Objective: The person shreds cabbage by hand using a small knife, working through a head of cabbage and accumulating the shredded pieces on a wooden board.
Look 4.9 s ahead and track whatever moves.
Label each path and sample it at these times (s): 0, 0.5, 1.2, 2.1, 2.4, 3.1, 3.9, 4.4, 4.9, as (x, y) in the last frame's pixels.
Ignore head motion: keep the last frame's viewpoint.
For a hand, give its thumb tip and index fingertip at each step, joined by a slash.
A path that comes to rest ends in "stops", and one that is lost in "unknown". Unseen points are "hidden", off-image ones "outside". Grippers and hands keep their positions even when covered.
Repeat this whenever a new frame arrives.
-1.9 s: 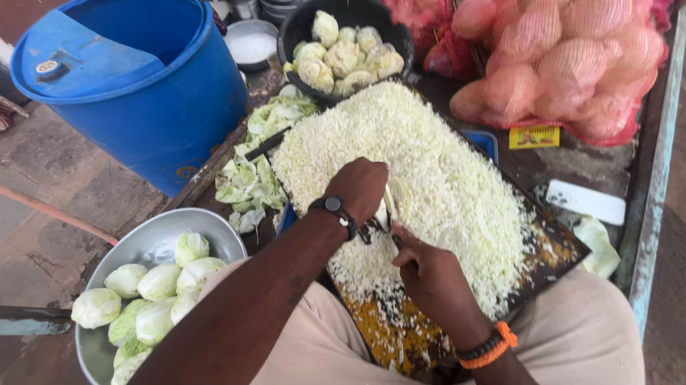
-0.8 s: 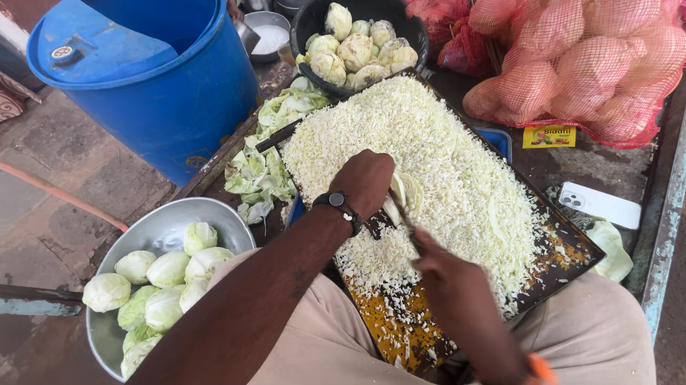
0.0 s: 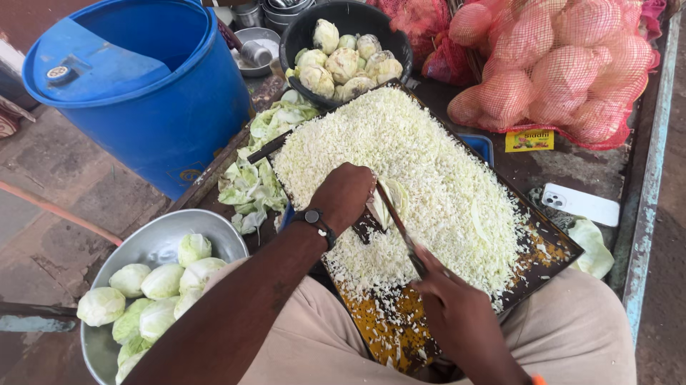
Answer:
long dark-handled knife: (401, 229) (415, 268) (431, 208) (442, 197) (420, 214) (440, 202) (410, 208) (414, 208) (413, 203)
cabbage wedge: (384, 200) (381, 199) (395, 187) (420, 187) (412, 190) (392, 196) hidden hidden hidden
left hand: (362, 185)/(361, 188) (363, 194)/(366, 193) (397, 199)/(384, 184) (409, 164)/(407, 167) (409, 167)/(406, 167) (389, 189)/(387, 177) (398, 165)/(396, 166) (396, 168)/(395, 169) (389, 179)/(386, 178)
right hand: (427, 290)/(418, 286) (458, 347)/(453, 339) (442, 266)/(438, 262) (462, 257)/(458, 257) (433, 253)/(425, 255) (457, 266)/(454, 235) (432, 249)/(427, 247) (436, 256)/(432, 254) (434, 257)/(432, 255)

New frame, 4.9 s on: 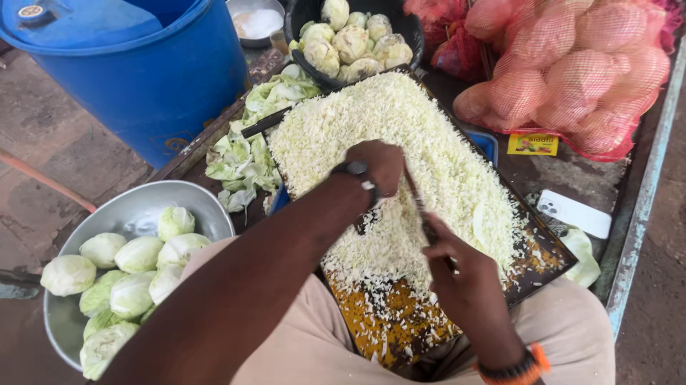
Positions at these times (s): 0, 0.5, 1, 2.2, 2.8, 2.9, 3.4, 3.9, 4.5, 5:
long dark-handled knife: (416, 200) (417, 210) (413, 200) (404, 216) (410, 207) (395, 215) (394, 213) (393, 216) (404, 203) (444, 206)
left hand: (392, 173)/(388, 171) (387, 165)/(387, 168) (391, 164)/(390, 167) (386, 165)/(386, 168) (387, 165)/(386, 168) (386, 170)/(386, 172) (384, 165)/(382, 168) (383, 164)/(384, 167) (380, 168)/(381, 168) (366, 187)/(351, 172)
right hand: (432, 257)/(430, 255) (435, 263)/(428, 262) (431, 252)/(427, 251) (417, 257)/(411, 252) (426, 260)/(420, 263) (405, 247)/(399, 244) (405, 247)/(402, 245) (400, 245)/(396, 242) (424, 252)/(418, 251) (453, 261)/(455, 232)

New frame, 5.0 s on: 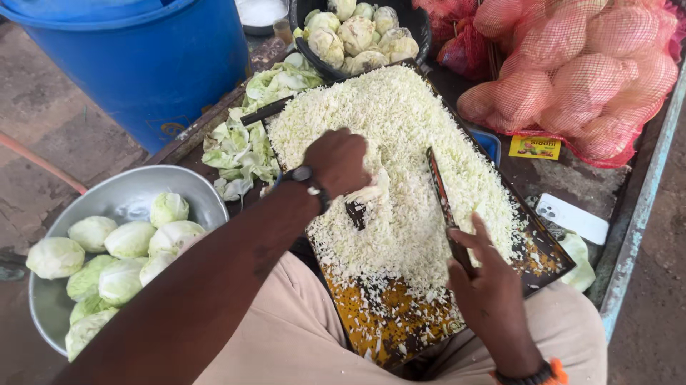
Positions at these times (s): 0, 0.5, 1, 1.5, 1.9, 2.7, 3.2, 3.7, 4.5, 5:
long dark-handled knife: (445, 205) (438, 211) (416, 195) (393, 210) (401, 215) (396, 223) (420, 213) (410, 214) (412, 217) (413, 209)
cabbage wedge: (370, 174) (379, 180) (379, 185) hidden hidden hidden hidden hidden hidden hidden
left hand: (366, 183)/(351, 166) (372, 195)/(362, 147) (365, 173)/(363, 173) (379, 165)/(378, 169) (379, 161)/(380, 165) (381, 168)/(380, 173) (377, 175)/(377, 178) (376, 174)/(377, 178) (377, 172)/(378, 173) (369, 178)/(375, 177)
right hand: (452, 262)/(455, 232) (440, 275)/(456, 232) (421, 243)/(427, 212) (395, 242)/(397, 212) (407, 263)/(414, 228) (399, 265)/(402, 232) (427, 267)/(431, 234) (420, 268)/(425, 233) (426, 274)/(426, 236) (424, 264)/(427, 232)

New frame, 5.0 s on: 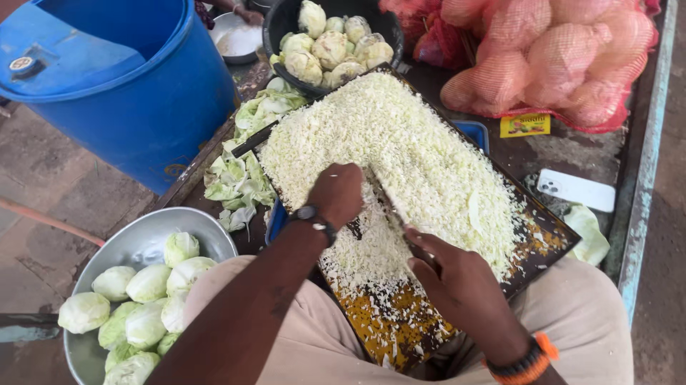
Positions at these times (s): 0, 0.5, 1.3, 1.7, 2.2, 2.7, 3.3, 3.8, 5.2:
long dark-handled knife: (394, 212) (397, 219) (393, 214) (389, 221) (422, 211) (523, 211) (428, 194) (399, 209) (406, 203)
left hand: (353, 187)/(358, 185) (356, 184)/(358, 188) (358, 192)/(359, 180) (351, 189)/(355, 192) (358, 192)/(353, 190) (470, 278)/(465, 241) (383, 151)/(342, 137) (382, 147)/(343, 134) (376, 148)/(345, 139)
right hand: (412, 264)/(412, 232) (415, 269)/(408, 236) (413, 263)/(408, 231) (400, 258)/(394, 231) (439, 275)/(439, 236) (516, 273)/(533, 237) (436, 229)/(434, 213) (408, 231)/(403, 214) (416, 235)/(420, 217)

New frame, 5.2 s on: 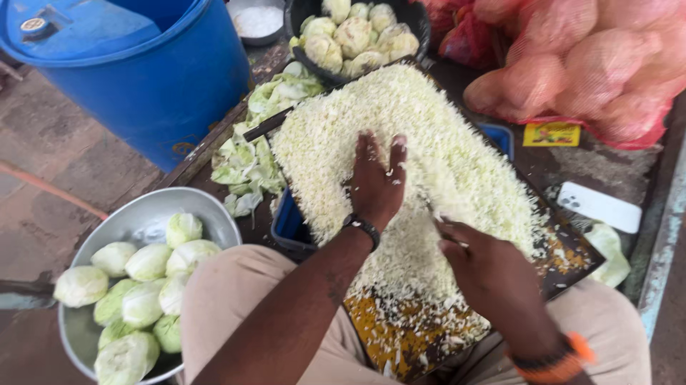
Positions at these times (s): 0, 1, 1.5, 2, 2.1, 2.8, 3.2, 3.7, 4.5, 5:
long dark-handled knife: (431, 209) (465, 206) (425, 222) (403, 211) (410, 203) (449, 209) (480, 210) (493, 215) (437, 223) (404, 221)
left hand: (402, 146)/(368, 134) (383, 152)/(369, 132) (395, 141)/(370, 134) (388, 129)/(362, 126) (385, 129)/(357, 125) (399, 151)/(400, 140) (379, 132)/(372, 121) (403, 279)/(430, 233) (404, 143)/(369, 126) (398, 145)/(363, 125)
right hand: (440, 245)/(445, 225) (470, 249)/(472, 229) (428, 240)/(430, 228) (408, 233)/(406, 212) (419, 240)/(417, 218) (465, 283)/(464, 246) (484, 272)/(487, 241) (485, 269)/(501, 243) (440, 249)/(442, 224) (412, 253)/(411, 224)

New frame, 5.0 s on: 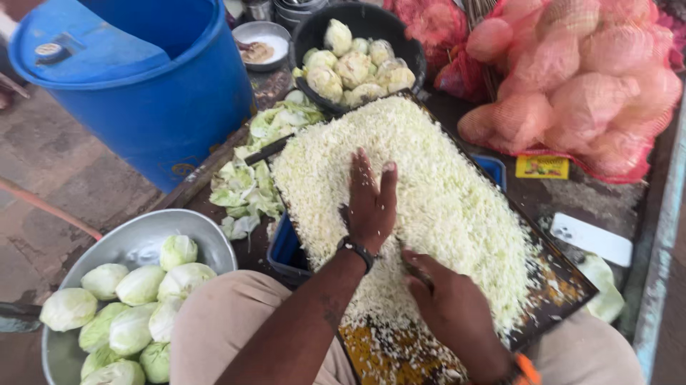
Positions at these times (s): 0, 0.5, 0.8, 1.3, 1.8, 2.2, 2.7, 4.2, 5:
long dark-handled knife: (401, 246) (503, 241) (501, 241) (496, 238) (509, 239) (507, 239) (507, 239) (516, 234) (517, 237)
pile of shredded cabbage: (405, 212) (416, 211) (416, 213) (415, 210) (414, 210) (415, 208) (419, 205) (420, 212) (422, 212)
left hand: (396, 172)/(363, 151) (436, 245)/(435, 205) (394, 180)/(385, 151) (410, 133)/(404, 111) (451, 217)/(459, 191) (427, 151)/(424, 131) (435, 215)/(446, 163) (426, 244)/(400, 211) (429, 264)/(410, 213)
right hand: (408, 278)/(408, 249) (499, 302)/(513, 277) (495, 303)/(511, 280) (490, 299)/(505, 277) (500, 298)/(517, 279) (499, 297)/(515, 279) (499, 297)/(513, 278) (507, 292)/(520, 271) (505, 292)/(520, 271)

